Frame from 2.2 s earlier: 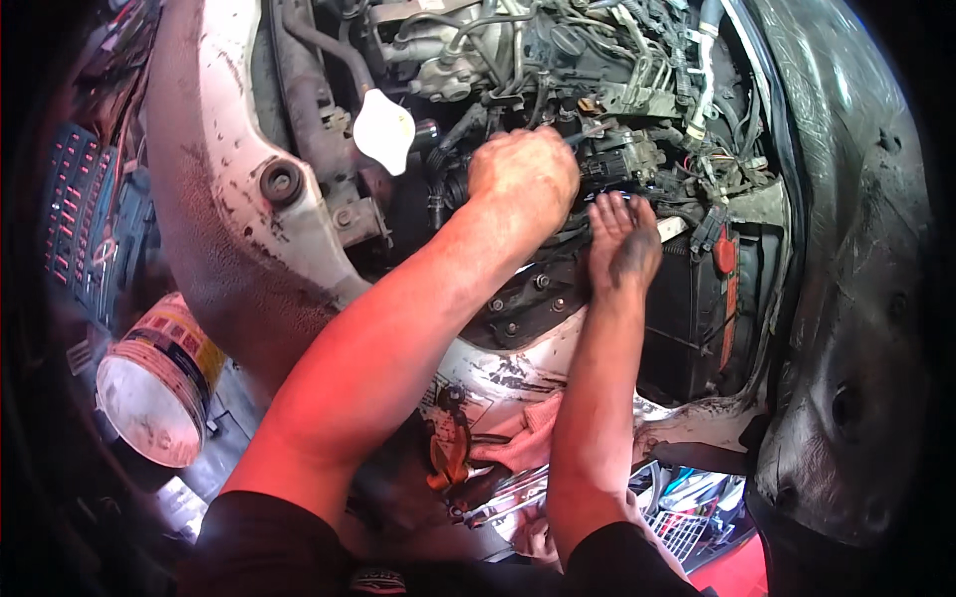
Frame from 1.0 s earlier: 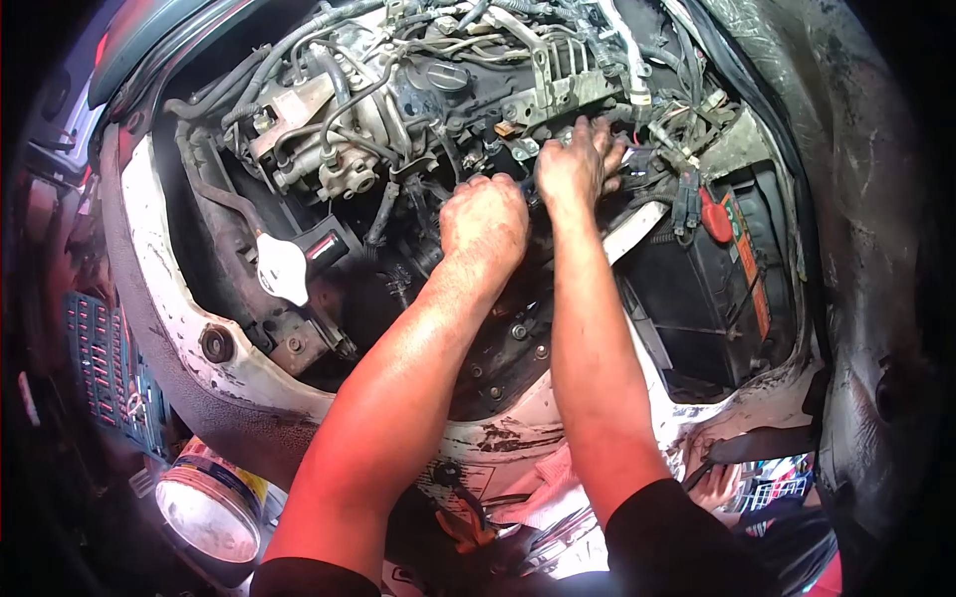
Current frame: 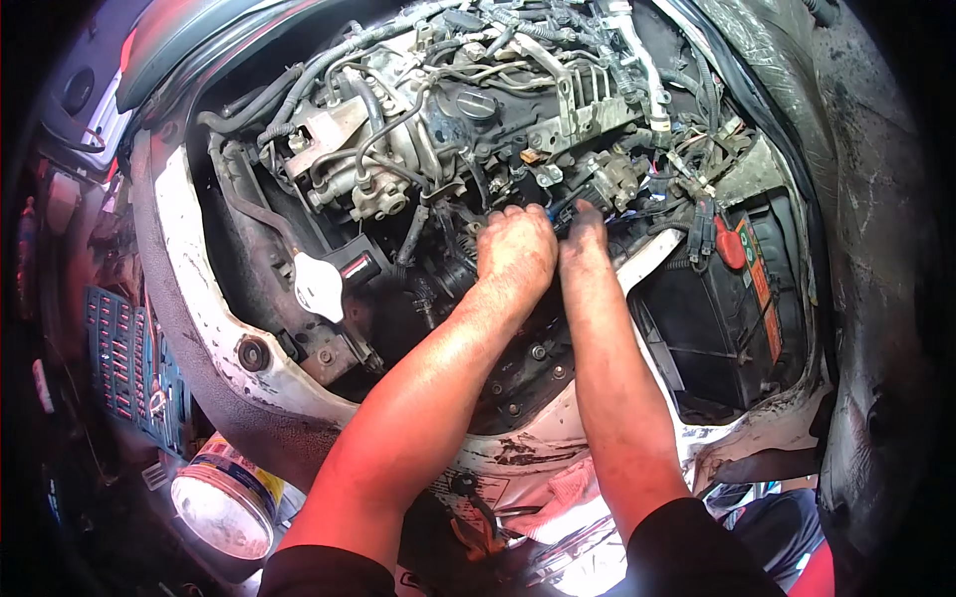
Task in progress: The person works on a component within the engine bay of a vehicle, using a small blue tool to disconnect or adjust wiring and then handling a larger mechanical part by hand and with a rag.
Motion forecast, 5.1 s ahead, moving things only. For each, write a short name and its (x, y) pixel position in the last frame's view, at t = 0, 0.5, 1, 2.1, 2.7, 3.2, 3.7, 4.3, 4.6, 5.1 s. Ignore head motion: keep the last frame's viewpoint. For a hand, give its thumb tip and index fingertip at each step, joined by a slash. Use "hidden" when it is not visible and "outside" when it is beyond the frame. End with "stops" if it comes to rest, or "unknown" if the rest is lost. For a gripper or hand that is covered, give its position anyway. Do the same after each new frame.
blue-handled screwdriver: (556, 213) (543, 217) (539, 214) (534, 212) (541, 214) (539, 212) (526, 216) stops
left hand: (531, 239)/(519, 225) (519, 231)/(512, 219) (516, 233)/(510, 218) (520, 236)/(515, 214) (532, 243)/(518, 223) (531, 235)/(518, 218) (510, 231)/(497, 225) (516, 233)/(499, 223) (521, 236)/(496, 217) (518, 218)/(497, 217)
right hand: (582, 199)/(566, 199) (550, 190)/(541, 195) (537, 199)/(533, 196) (532, 195)/(519, 200) (538, 201)/(527, 205) (532, 199)/(519, 200) (529, 194)/(519, 202) stops

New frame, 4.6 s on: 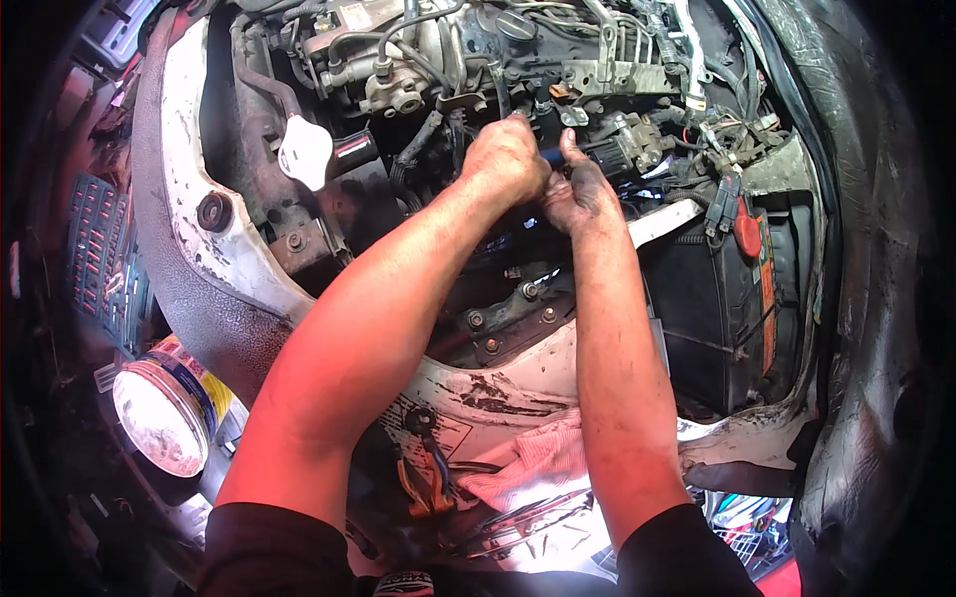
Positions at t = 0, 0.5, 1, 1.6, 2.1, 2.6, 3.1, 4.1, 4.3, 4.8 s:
blue-handled screwdriver: (551, 155) (548, 158) (548, 160) (553, 162) (551, 157) (557, 159) (553, 151) (553, 157) (557, 163) (576, 155)
left hand: (542, 172)/(519, 150) (542, 155)/(520, 151) (535, 167)/(518, 164) (556, 176)/(530, 163) (549, 157)/(521, 158) (547, 174)/(529, 157) (544, 160)/(525, 159) (547, 163)/(523, 166) (554, 171)/(532, 174) (560, 166)/(539, 159)
right hand: (563, 138)/(549, 147) (562, 142)/(551, 147) (562, 144)/(554, 147) (564, 139)/(555, 149) (568, 139)/(554, 148) (566, 138)/(555, 152) (564, 143)/(554, 149) (569, 143)/(558, 149) (567, 146)/(562, 149) (634, 141)/(616, 127)

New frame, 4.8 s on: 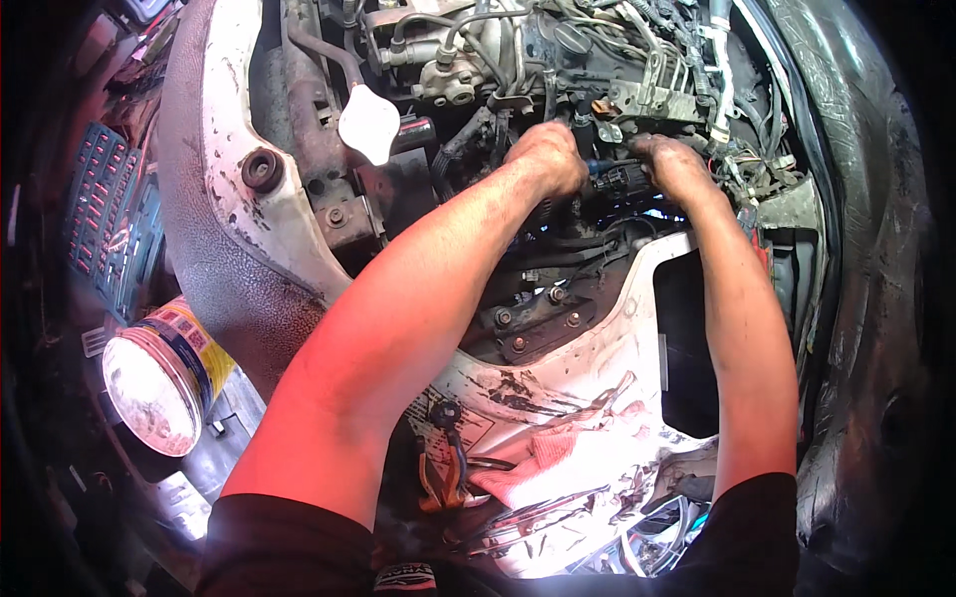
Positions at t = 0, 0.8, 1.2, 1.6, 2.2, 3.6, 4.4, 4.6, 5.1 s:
small metal screw: hidden hidden hidden hidden hidden hidden (679, 115) (435, 176) (119, 459)
left hand: (580, 176)/(559, 167) (567, 179)/(561, 163) (565, 180)/(563, 165) (566, 181)/(564, 165) (569, 177)/(567, 158) (576, 155)/(576, 148) (602, 193)/(586, 175) (603, 207)/(593, 198) (617, 215)/(608, 199)
right hand: (648, 159)/(632, 144) (646, 159)/(629, 147) (642, 158)/(631, 149) (641, 157)/(630, 146) (641, 158)/(628, 145) (648, 157)/(627, 145) (675, 120)/(671, 112) (519, 162)/(511, 140) (127, 401)/(103, 406)

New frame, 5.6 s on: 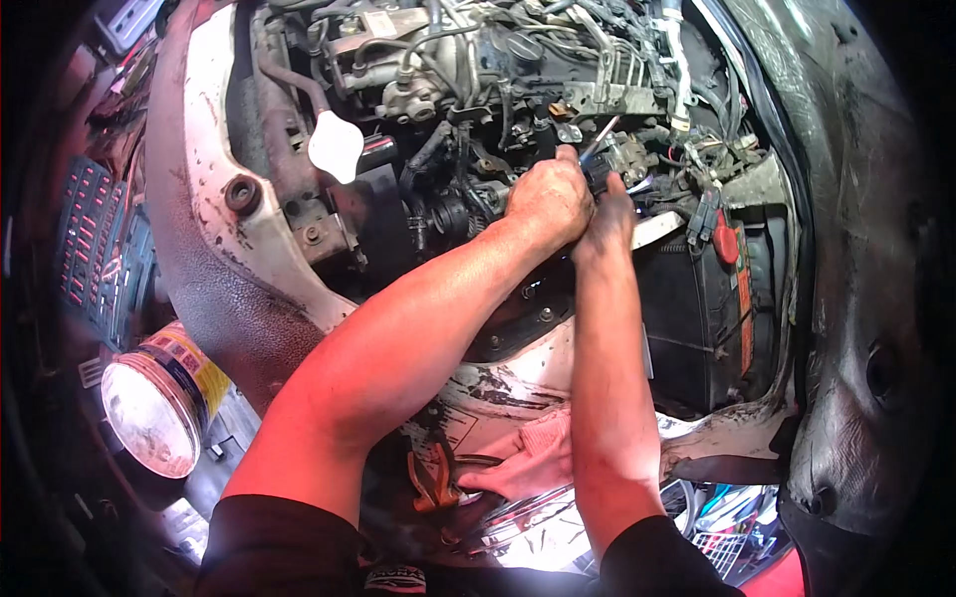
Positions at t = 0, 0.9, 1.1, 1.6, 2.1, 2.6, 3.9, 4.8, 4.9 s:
blue-handled screwdriver: (586, 155) (563, 199) (565, 198) (570, 198) (566, 201) (584, 197) (572, 200) (562, 203) (562, 202)
left hand: (579, 192)/(563, 177) (556, 216)/(547, 198) (553, 210)/(545, 199) (551, 208)/(546, 200) (549, 214)/(545, 203) (564, 198)/(554, 190) (563, 204)/(544, 199) (547, 218)/(536, 210) (546, 216)/(536, 208)
right hand: (623, 181)/(594, 171) (604, 181)/(596, 166) (604, 179)/(595, 166) (600, 176)/(592, 170) (603, 178)/(593, 168) (613, 183)/(595, 178) (608, 183)/(599, 166) stops

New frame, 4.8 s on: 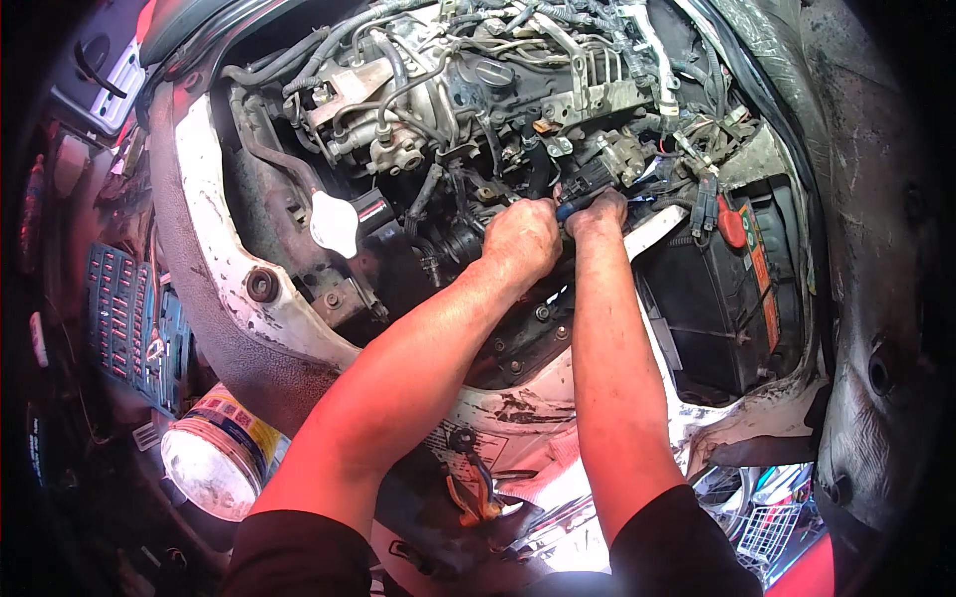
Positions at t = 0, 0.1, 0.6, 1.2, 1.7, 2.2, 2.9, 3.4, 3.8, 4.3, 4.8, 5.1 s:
right hand: (605, 183)/(594, 168) (604, 183)/(593, 166) (606, 181)/(594, 164) (604, 184)/(589, 167) (607, 182)/(591, 165) (608, 184)/(593, 165) (615, 181)/(595, 165) (590, 171)/(589, 169) (582, 168)/(582, 170) (580, 168)/(580, 172) (578, 166)/(577, 174) (579, 172)/(575, 181)

